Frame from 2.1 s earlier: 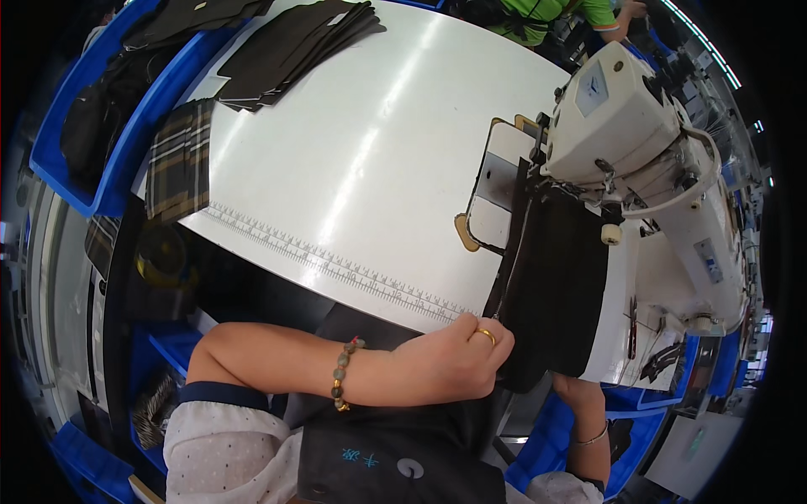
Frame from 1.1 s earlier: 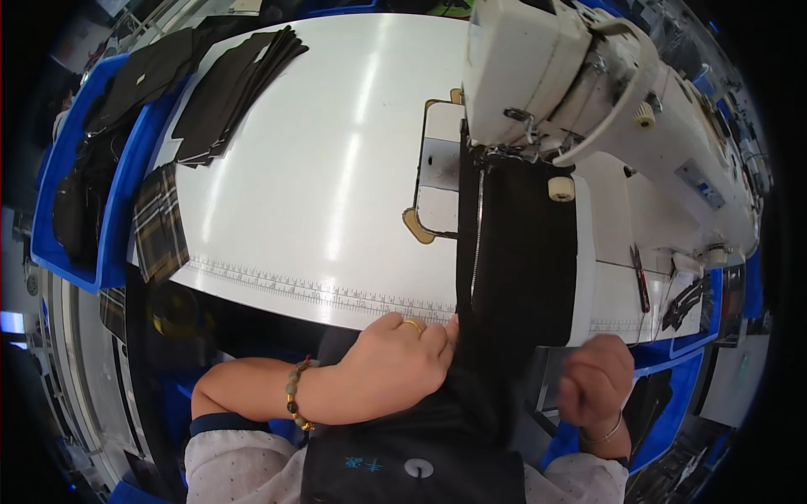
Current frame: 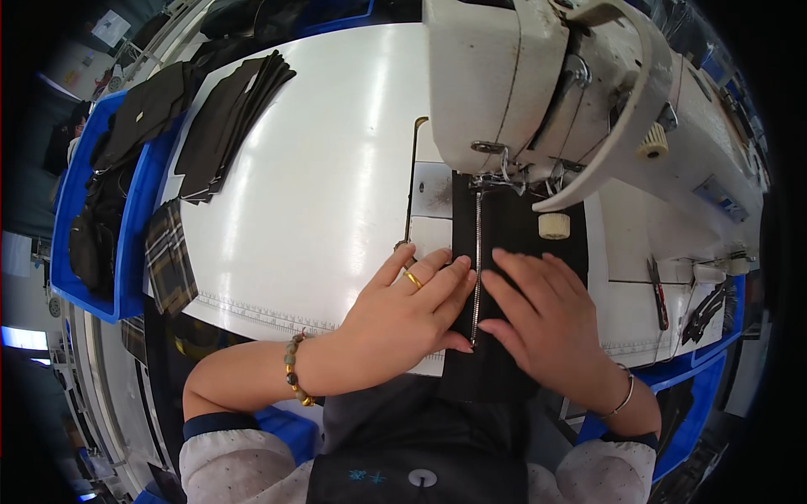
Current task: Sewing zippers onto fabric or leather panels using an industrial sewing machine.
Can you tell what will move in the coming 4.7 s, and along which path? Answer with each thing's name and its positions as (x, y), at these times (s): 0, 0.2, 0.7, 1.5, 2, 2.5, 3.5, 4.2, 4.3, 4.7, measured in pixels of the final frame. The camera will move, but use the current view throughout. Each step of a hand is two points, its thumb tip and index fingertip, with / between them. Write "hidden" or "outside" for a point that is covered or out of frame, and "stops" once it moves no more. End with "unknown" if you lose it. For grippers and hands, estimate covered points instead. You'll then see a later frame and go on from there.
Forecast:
black fabric panel with metal zipper: (511, 271) (502, 273) (502, 276) (503, 262) (496, 238) (500, 217) (499, 216) (506, 235) (510, 239) (514, 243)
left hand: (455, 346)/(468, 277) (457, 348)/(467, 277) (459, 349)/(467, 279) (458, 329)/(468, 256) (455, 304)/(467, 231) (458, 290)/(467, 237) (458, 287)/(467, 235) (464, 269)/(477, 222) stops
right hand: (485, 332)/(490, 279) (487, 319)/(483, 246) (485, 331)/(489, 242) (481, 306)/(497, 213) (493, 323)/(499, 245) (489, 316)/(491, 249) (493, 300)/(492, 244) (549, 224)/(512, 215) (544, 220)/(515, 213) (546, 212)/(523, 221)

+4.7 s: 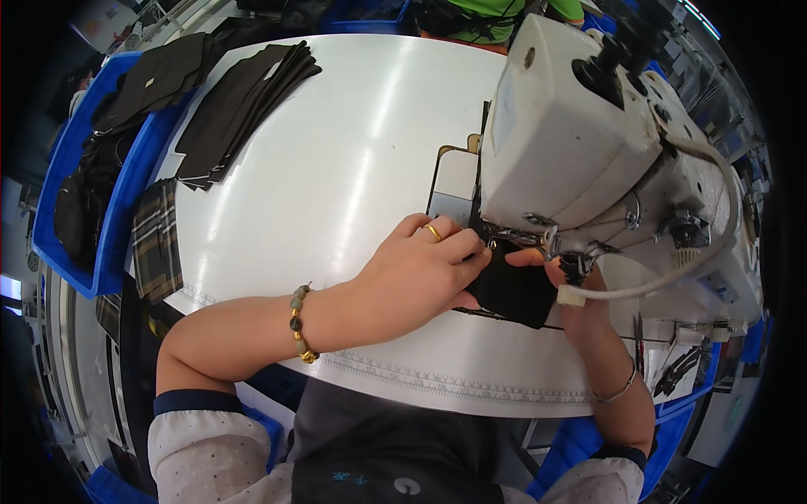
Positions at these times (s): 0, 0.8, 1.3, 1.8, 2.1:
black fabric panel with metal zipper: (512, 283) (487, 271) stops
left hand: (464, 305)/(482, 257) (456, 306)/(469, 266) (458, 293)/(471, 263) (457, 283)/(470, 250) (459, 282)/(472, 250)
right hand: (547, 258)/(523, 262) (492, 311)/(496, 267) (490, 310)/(492, 263) (489, 302)/(492, 253) (491, 303)/(498, 258)

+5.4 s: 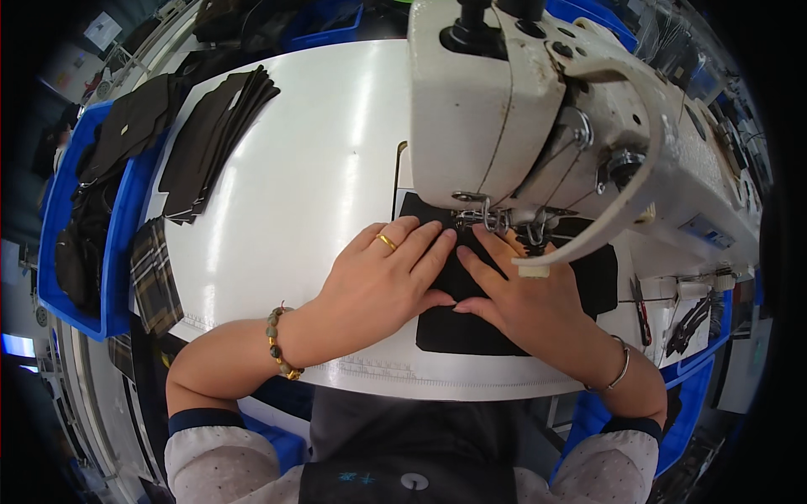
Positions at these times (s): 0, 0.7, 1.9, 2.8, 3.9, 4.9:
black fabric panel with metal zipper: (504, 277) (493, 273) (492, 272) (513, 272) (516, 265) (457, 357)
right hand: (463, 312)/(462, 254) (470, 315)/(479, 237) (466, 297)/(502, 249) (550, 207)/(546, 196) (750, 276)/(749, 262) (748, 275)/(756, 269)

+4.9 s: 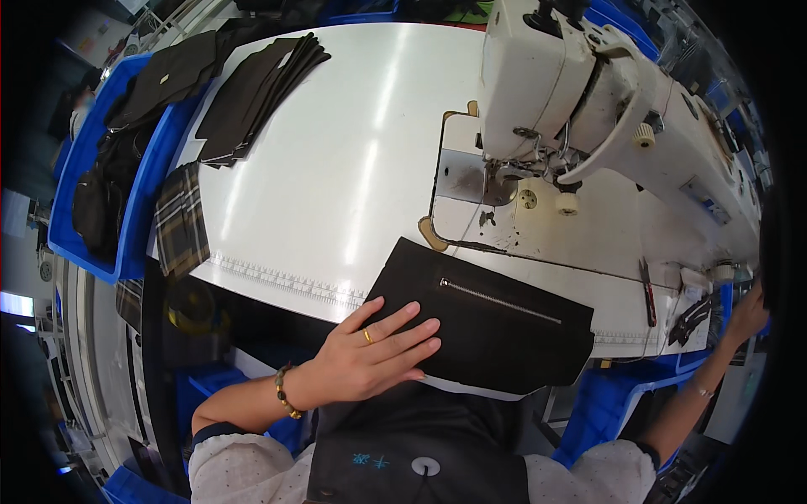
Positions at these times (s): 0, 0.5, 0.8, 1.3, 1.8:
black fabric panel with metal zipper: (479, 318) (484, 318) (485, 325) (488, 332) (492, 336)
red and black thread snips: (648, 294) (655, 293) (547, 263) (481, 248) (609, 271)
left hand: (413, 373)/(433, 342) (420, 262)/(418, 225) (426, 282)/(428, 273) (431, 299)/(437, 293) (423, 298)/(426, 294)
right hand: (747, 285)/(756, 282) (665, 306)/(668, 283) (555, 269)/(549, 248) (508, 258)/(495, 237) (600, 281)/(609, 252)

